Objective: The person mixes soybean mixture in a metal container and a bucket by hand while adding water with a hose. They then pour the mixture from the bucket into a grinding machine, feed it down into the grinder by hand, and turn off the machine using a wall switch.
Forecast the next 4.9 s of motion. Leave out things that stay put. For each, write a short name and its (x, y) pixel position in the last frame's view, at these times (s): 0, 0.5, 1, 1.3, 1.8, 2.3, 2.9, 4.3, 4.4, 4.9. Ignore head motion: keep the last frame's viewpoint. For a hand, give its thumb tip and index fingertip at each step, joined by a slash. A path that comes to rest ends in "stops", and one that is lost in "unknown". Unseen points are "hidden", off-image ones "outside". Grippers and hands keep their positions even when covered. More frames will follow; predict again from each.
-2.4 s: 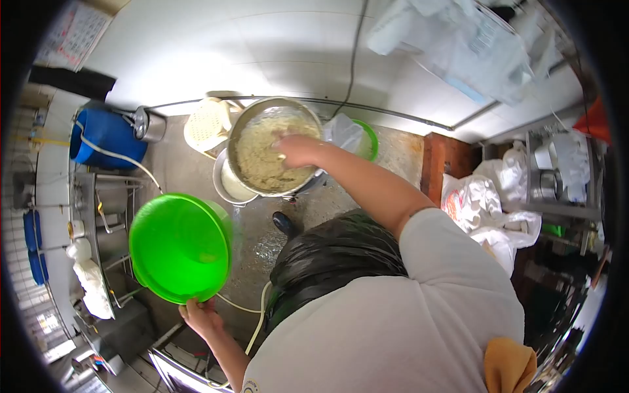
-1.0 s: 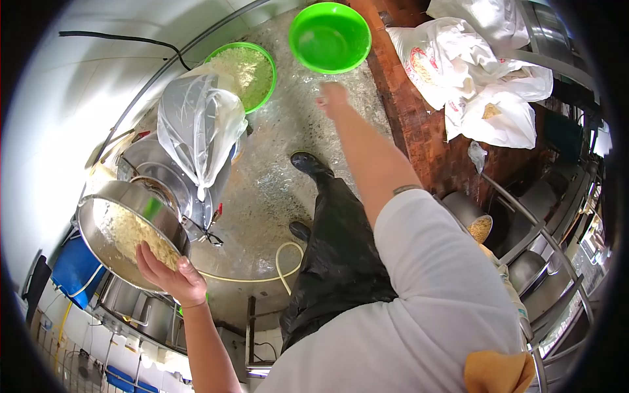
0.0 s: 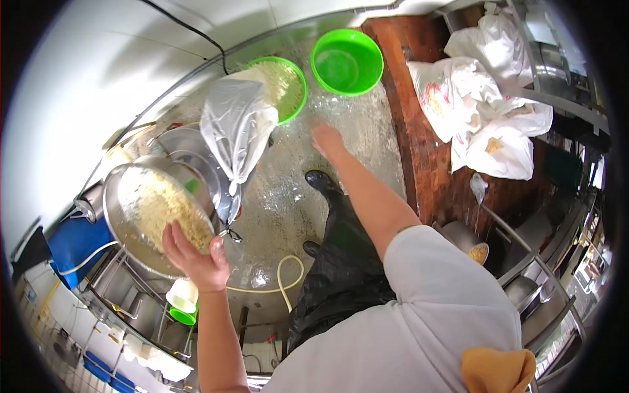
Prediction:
pale yellow water hose: (285, 293) (285, 293) (285, 293) (306, 336) (288, 339) (267, 329) (260, 330) (240, 308) (238, 311) (248, 321)
left hand: (218, 238)/(174, 222) (262, 323)/(243, 319) (303, 377)/(314, 368) (298, 386)/(299, 377) (273, 381)/(275, 374) (257, 368)/(262, 367) outside outside/(205, 389) (206, 390)/(210, 386) (231, 367)/(238, 365)
right hand: (314, 132)/(315, 135) (404, 181)/(411, 183) (295, 247)/(301, 240) (279, 301)/(286, 292) (329, 289)/(338, 276) (180, 276)/(170, 251) (167, 217)/(159, 195) (196, 251)/(158, 214) (192, 244)/(166, 199) (196, 254)/(191, 238)

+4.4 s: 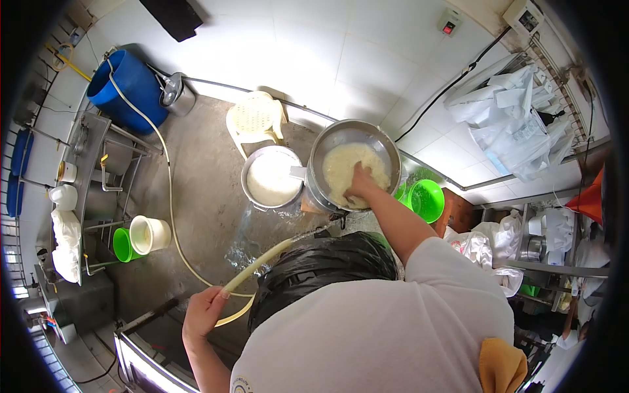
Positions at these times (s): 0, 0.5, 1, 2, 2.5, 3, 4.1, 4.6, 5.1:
pale yellow water hose: (232, 285) (209, 304) (240, 325) (234, 312) (233, 312) (233, 310) (251, 276) (220, 313) (227, 320)
left hand: (226, 295)/(229, 297) (208, 315)/(212, 320) (235, 333)/(234, 338) (237, 320)/(243, 324) (236, 319)/(243, 323) (237, 317)/(243, 321) (244, 286)/(245, 295) (220, 322)/(223, 332) (231, 327)/(237, 335)
right hand: (345, 196)/(359, 164) (348, 201)/(345, 193) (329, 182)/(334, 162) (351, 205)/(342, 190) (335, 168)/(342, 158) (355, 190)/(360, 159) (355, 199)/(363, 183) (337, 169)/(341, 153) (345, 186)/(345, 180)

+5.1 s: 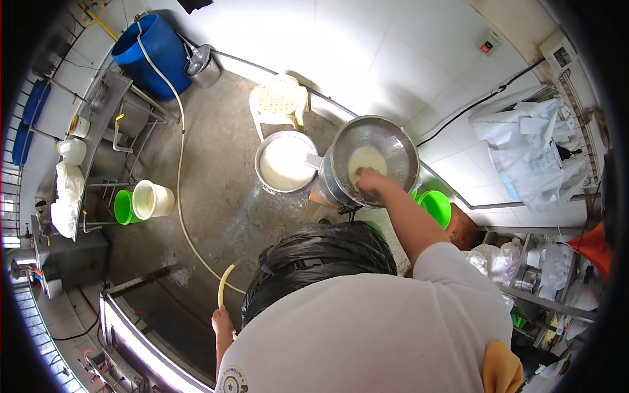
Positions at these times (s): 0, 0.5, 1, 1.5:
pale yellow water hose: (221, 297) (216, 274) (214, 271) (214, 295)
left hand: (222, 305)/(226, 314) (218, 284)/(218, 291) (217, 278)/(221, 287) (215, 303)/(222, 310)
right hand: (361, 181)/(361, 176) (477, 103)/(481, 96) (558, 69)/(559, 66) (526, 60)/(531, 63)

